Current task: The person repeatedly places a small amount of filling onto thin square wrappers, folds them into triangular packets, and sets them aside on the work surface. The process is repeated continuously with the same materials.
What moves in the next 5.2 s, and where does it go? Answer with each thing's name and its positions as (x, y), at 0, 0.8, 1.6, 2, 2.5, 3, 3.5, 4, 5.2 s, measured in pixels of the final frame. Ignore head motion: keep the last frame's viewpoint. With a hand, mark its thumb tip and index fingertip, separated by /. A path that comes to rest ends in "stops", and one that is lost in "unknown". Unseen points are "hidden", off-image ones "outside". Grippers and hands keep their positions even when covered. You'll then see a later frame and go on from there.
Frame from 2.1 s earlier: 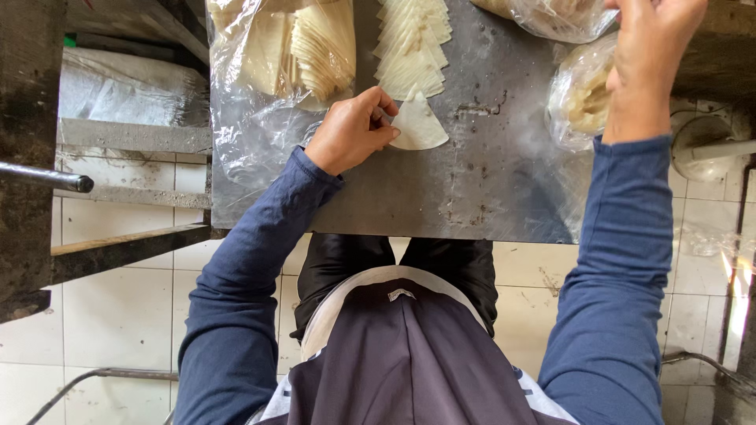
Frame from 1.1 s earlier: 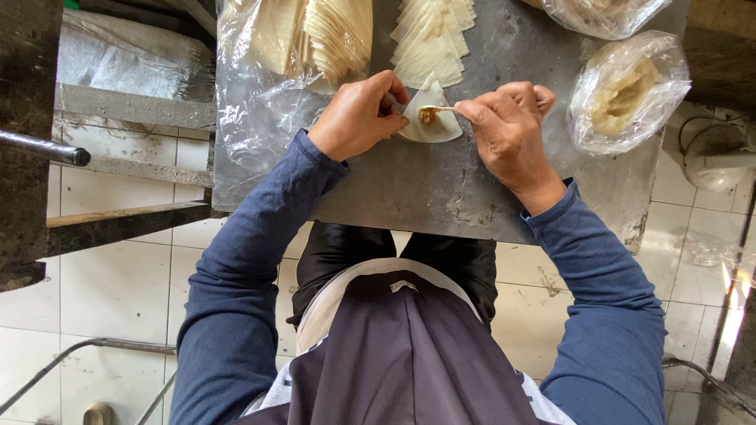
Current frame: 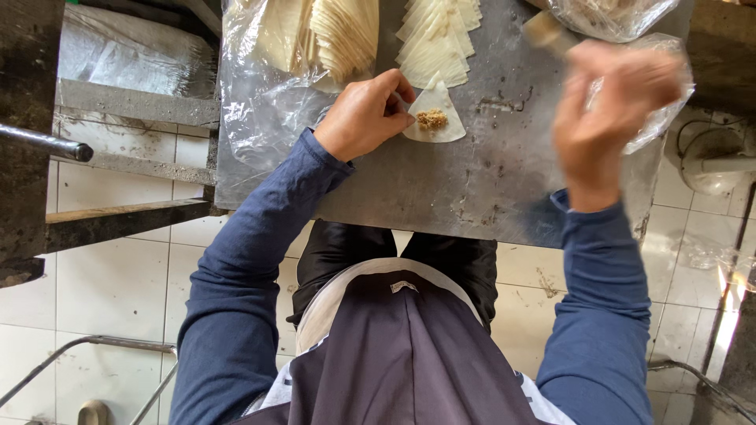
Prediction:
small metal spoon: (550, 37) outside hidden hidden hidden hidden hidden hidden hidden
left hand: (408, 118)/(405, 99) (409, 121)/(412, 103) (416, 127)/(414, 106) (417, 129)/(418, 120) (413, 137)/(415, 126) (412, 143)/(421, 120) (411, 119)/(420, 106) (417, 116)/(420, 106) (419, 129)/(414, 118)
right hand: (586, 71)/(578, 66) (462, 139)/(460, 127) (445, 127)/(440, 111) (439, 135)/(439, 119) (435, 147)/(434, 123) (434, 133)/(436, 125) (439, 121)/(437, 112) (431, 136)/(436, 124) (428, 133)/(429, 123)

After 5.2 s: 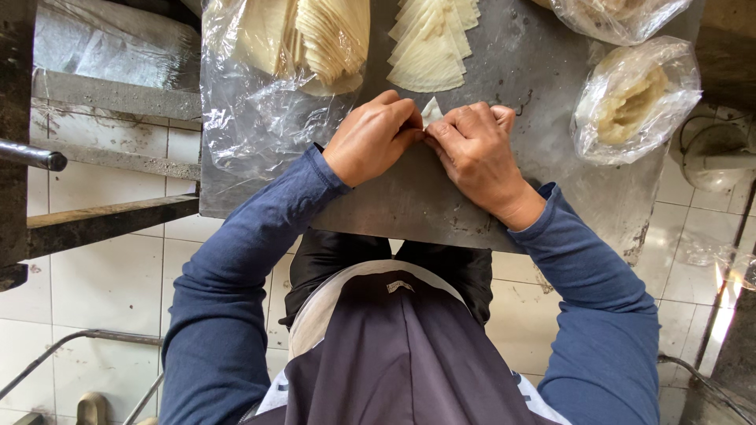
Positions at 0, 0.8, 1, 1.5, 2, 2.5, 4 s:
thin triangular pastry wrapper: (429, 123) (430, 117) (429, 116) (428, 115) (424, 117) (428, 107) hidden
left hand: (417, 136)/(412, 125) (416, 125)/(409, 113) (414, 128)/(410, 115) (418, 124)/(414, 113) (418, 124)/(405, 115) (399, 82)/(393, 73) (404, 81)/(393, 80)
right hand: (427, 140)/(428, 131) (431, 130)/(432, 120) (431, 124)/(431, 111) (431, 122)/(431, 107) (435, 142)/(435, 114) (430, 131)/(434, 92) outside

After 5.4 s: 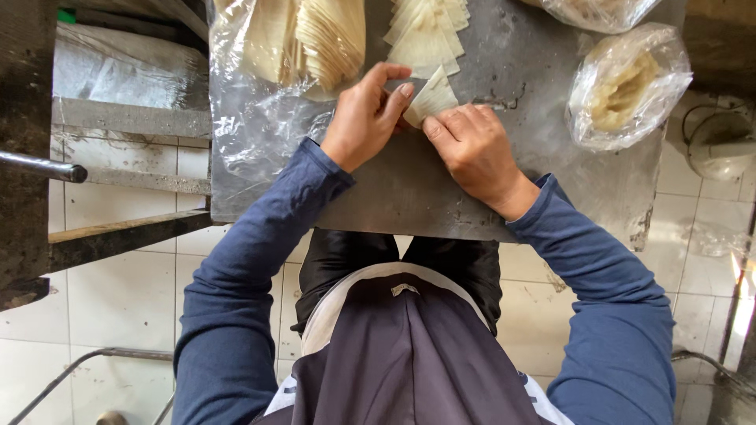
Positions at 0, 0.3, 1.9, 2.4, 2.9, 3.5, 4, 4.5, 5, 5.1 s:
thin triangular pastry wrapper: (431, 102) (437, 116) (437, 120) (438, 120) (435, 120) stops
small metal spoon: hidden hidden hidden hidden hidden (447, 117) (436, 120) (516, 53) outside outside
left hand: (409, 94)/(405, 77) (415, 114)/(406, 91) (412, 126)/(405, 107) (412, 128)/(406, 109) (408, 130)/(403, 110) (403, 130)/(396, 110) (403, 129)/(397, 109) (399, 128)/(396, 109) (406, 122)/(404, 111) (408, 122)/(407, 110)
right hand: (435, 133)/(429, 119) (472, 101)/(468, 93) outside outside outside (461, 117)/(458, 114) (462, 129)/(451, 118) (562, 78)/(552, 73) (492, 119)/(491, 99) (469, 145)/(465, 125)

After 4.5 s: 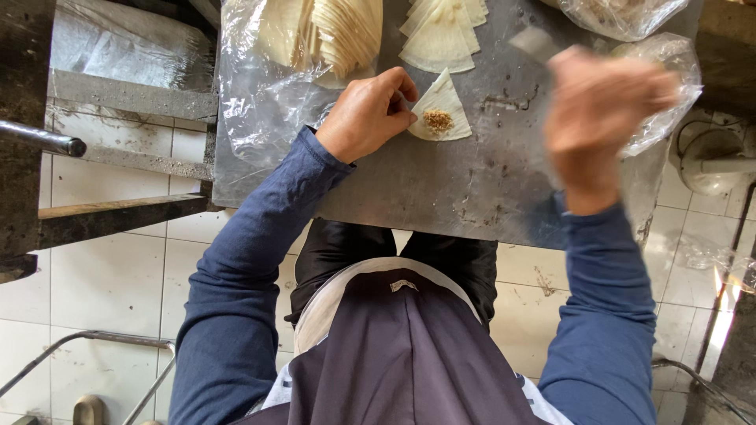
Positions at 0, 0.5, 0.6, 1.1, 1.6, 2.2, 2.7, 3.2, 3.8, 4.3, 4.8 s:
small metal spoon: (539, 46) outside outside outside hidden hidden hidden hidden hidden hidden hidden
left hand: (410, 118)/(408, 97) (418, 111)/(416, 100) (420, 112)/(420, 99) (423, 126)/(425, 102) (423, 125)/(429, 101) (424, 128)/(429, 108) (424, 140)/(426, 125) (430, 143)/(432, 115) (425, 109)/(428, 94) (429, 121)/(428, 108) (425, 128)/(427, 116)
right hand: (580, 76)/(571, 70) (504, 114)/(506, 94) (480, 140)/(478, 119) (466, 133)/(464, 124) (457, 121)/(458, 112) (447, 130)/(447, 118) (445, 143)/(442, 120) (446, 131)/(445, 118) (449, 116)/(451, 102) (442, 122)/(444, 112) (439, 134)/(441, 122)

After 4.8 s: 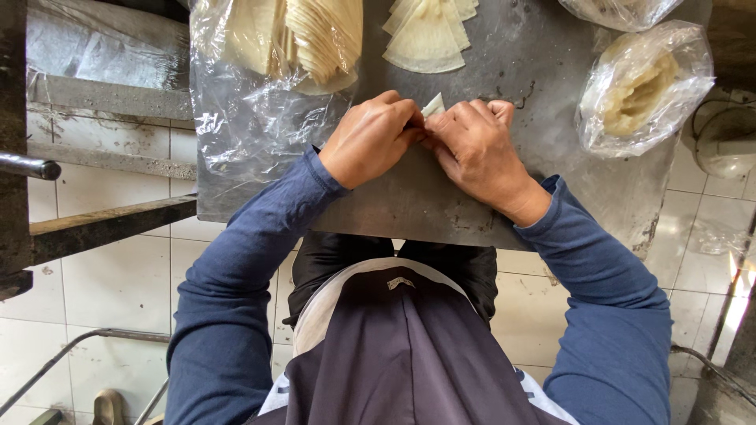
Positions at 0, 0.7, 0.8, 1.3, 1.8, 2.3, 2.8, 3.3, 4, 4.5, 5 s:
thin triangular pastry wrapper: (431, 116) (431, 112) (430, 111) (427, 108) (423, 95) (434, 90) hidden hidden hidden hidden hidden
left hand: (414, 133)/(415, 121) (416, 121)/(411, 109) (418, 120)/(411, 109) (413, 107)/(410, 98) (411, 100)/(415, 79) (418, 93)/(414, 82) (409, 87)/(402, 79) (411, 86)/(404, 75) (397, 85)/(402, 56) (397, 88)/(398, 53) (409, 84)/(412, 60)
right hand: (428, 139)/(429, 128) (427, 127)/(431, 118) (428, 124)/(433, 115) (432, 116)/(434, 106) (441, 116)/(442, 84) (436, 105)/(440, 81) outside (592, 223)/(596, 221) (458, 121)/(474, 86) outside/(455, 6) (482, 34)/(474, 35)

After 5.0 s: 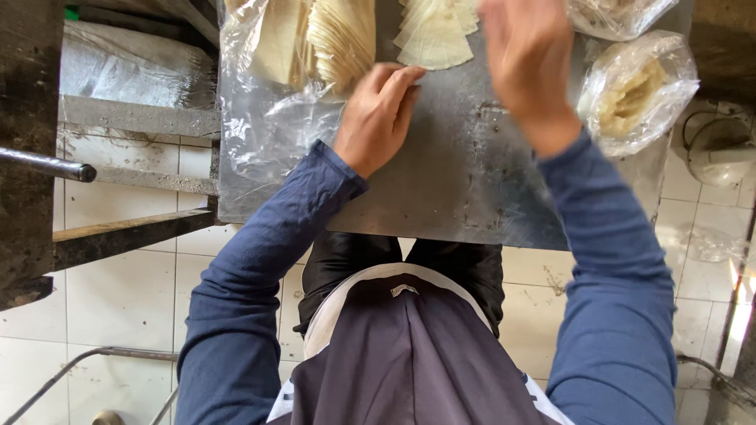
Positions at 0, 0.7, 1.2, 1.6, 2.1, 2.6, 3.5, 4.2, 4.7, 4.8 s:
thin triangular pastry wrapper: hidden (455, 108) (456, 107) (454, 109) (451, 113) (446, 117) (445, 117) (444, 116) (441, 111) (438, 113)
small metal spoon: hidden hidden hidden outside (633, 11) (466, 112) (493, 84) outside stops
left hand: (416, 89)/(420, 66) (424, 117)/(421, 106) (427, 116)/(420, 104) (429, 118)/(418, 100) (423, 121)/(412, 105) (418, 125)/(408, 108) (417, 122)/(411, 103) (414, 115)/(417, 103) (421, 131)/(431, 101) (423, 132)/(431, 100)
right hand: (485, 41)/(477, 42) (610, 22)/(617, 13) outside outside/(645, 3) (651, 30)/(643, 22) (492, 111)/(488, 108) (533, 96)/(526, 100) (474, 140)/(473, 126) (462, 131)/(455, 118) (457, 129)/(448, 118)

